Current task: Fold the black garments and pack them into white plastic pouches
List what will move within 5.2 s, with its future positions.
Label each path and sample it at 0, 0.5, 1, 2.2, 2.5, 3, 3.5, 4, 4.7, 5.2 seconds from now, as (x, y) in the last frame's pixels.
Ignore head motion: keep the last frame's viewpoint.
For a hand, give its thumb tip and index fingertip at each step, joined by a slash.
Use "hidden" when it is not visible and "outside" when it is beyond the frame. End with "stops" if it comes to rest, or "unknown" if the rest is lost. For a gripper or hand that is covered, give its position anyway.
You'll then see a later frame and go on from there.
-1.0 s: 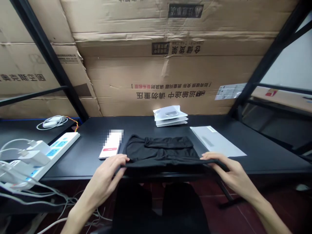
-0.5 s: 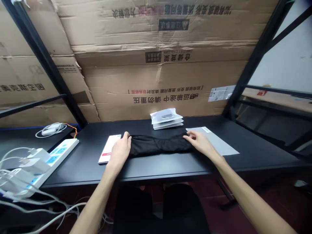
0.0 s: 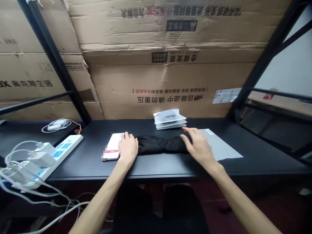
black garment: (161, 144) (166, 141) (167, 142) (170, 144) (171, 142) (165, 142) (180, 147) (176, 149) (171, 151) (171, 151)
white plastic pouch: (219, 145) (219, 145) (219, 145) (219, 145) (219, 145) (219, 145) (219, 145) (214, 141) (161, 123) (161, 131)
left hand: (135, 138)/(132, 138) (138, 137)/(135, 139) (146, 132)/(145, 128) (158, 138)/(158, 133) (158, 142)/(156, 142) (158, 140)/(155, 129) (179, 154)/(180, 139) (181, 161)/(180, 144) (160, 129)/(162, 125) (161, 140)/(168, 137)
right hand: (181, 136)/(181, 130) (143, 152)/(151, 137) (140, 154)/(151, 138) (178, 154)/(181, 139) (168, 155)/(171, 141) (168, 160)/(168, 144) (195, 160)/(189, 151) (208, 144)/(207, 147) (168, 128)/(166, 129) (187, 161)/(178, 162)

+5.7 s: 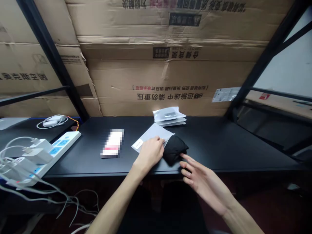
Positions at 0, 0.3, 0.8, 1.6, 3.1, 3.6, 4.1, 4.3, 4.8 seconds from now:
black garment: (175, 149) (174, 145) (182, 138) (175, 148) (176, 147) (173, 147) (170, 146) (169, 145) hidden
white plastic pouch: (153, 136) (150, 141) (149, 138) (150, 136) (156, 137) (158, 137) (157, 138) (159, 138) (161, 139)
left hand: (162, 144)/(165, 144) (162, 146)/(164, 143) (160, 143)/(162, 139) (160, 141)/(162, 137) (165, 142)/(167, 140) (168, 144)/(172, 143) (167, 145)/(170, 142) (165, 143)/(168, 141) (168, 147)/(171, 146)
right hand: (187, 159)/(181, 153) (184, 145)/(176, 144) (181, 135)/(182, 133) (172, 145)/(170, 141) (172, 143)/(172, 140) unknown

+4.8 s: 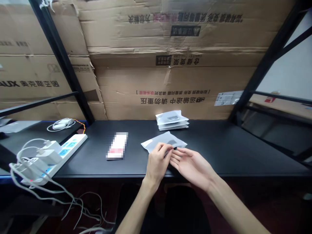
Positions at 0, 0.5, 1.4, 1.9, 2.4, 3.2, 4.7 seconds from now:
white plastic pouch: (164, 142) (164, 146) (162, 147) (168, 149) (166, 144) (170, 115) (172, 114)
left hand: (171, 150)/(174, 149) (157, 165)/(158, 159) (148, 161)/(149, 166) (148, 160)/(149, 161) (146, 156)/(149, 150) (146, 156)/(151, 149) (152, 149)/(152, 141)
right hand: (176, 149)/(176, 147) (172, 168)/(167, 162) (172, 155)/(173, 159) (191, 159)/(186, 157) (179, 148)/(163, 138) (164, 122)/(165, 111) (175, 149)/(176, 140)

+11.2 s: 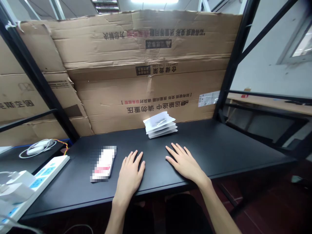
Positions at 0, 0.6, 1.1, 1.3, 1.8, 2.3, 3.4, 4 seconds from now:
white plastic pouch: (159, 121) (159, 121) (159, 121) (159, 121) (156, 120) (151, 142) (146, 156) (142, 158)
left hand: (142, 162)/(142, 153) (143, 162)/(142, 153) (142, 162)/(142, 153) (142, 162)/(142, 153) (142, 162)/(142, 153) (138, 157)/(138, 149) (154, 169)/(158, 166) (155, 175)/(158, 175)

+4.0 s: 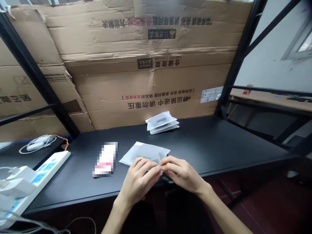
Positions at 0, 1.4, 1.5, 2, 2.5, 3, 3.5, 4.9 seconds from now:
white plastic pouch: (145, 154) (143, 153) (144, 153) (152, 149) (159, 149) (169, 147) (164, 153) (155, 157)
left hand: (159, 170)/(161, 170) (156, 165)/(157, 165) (155, 164)/(157, 164) (153, 161)/(154, 161) (153, 162)/(154, 162) (152, 161)/(154, 161) (150, 163)/(156, 163) (143, 156)/(142, 158)
right hand: (165, 169)/(161, 173) (166, 162)/(162, 166) (167, 160)/(163, 164) (172, 151)/(169, 155) (182, 144)/(181, 146) (192, 139)/(192, 140) (184, 160)/(184, 162) (172, 162)/(166, 158)

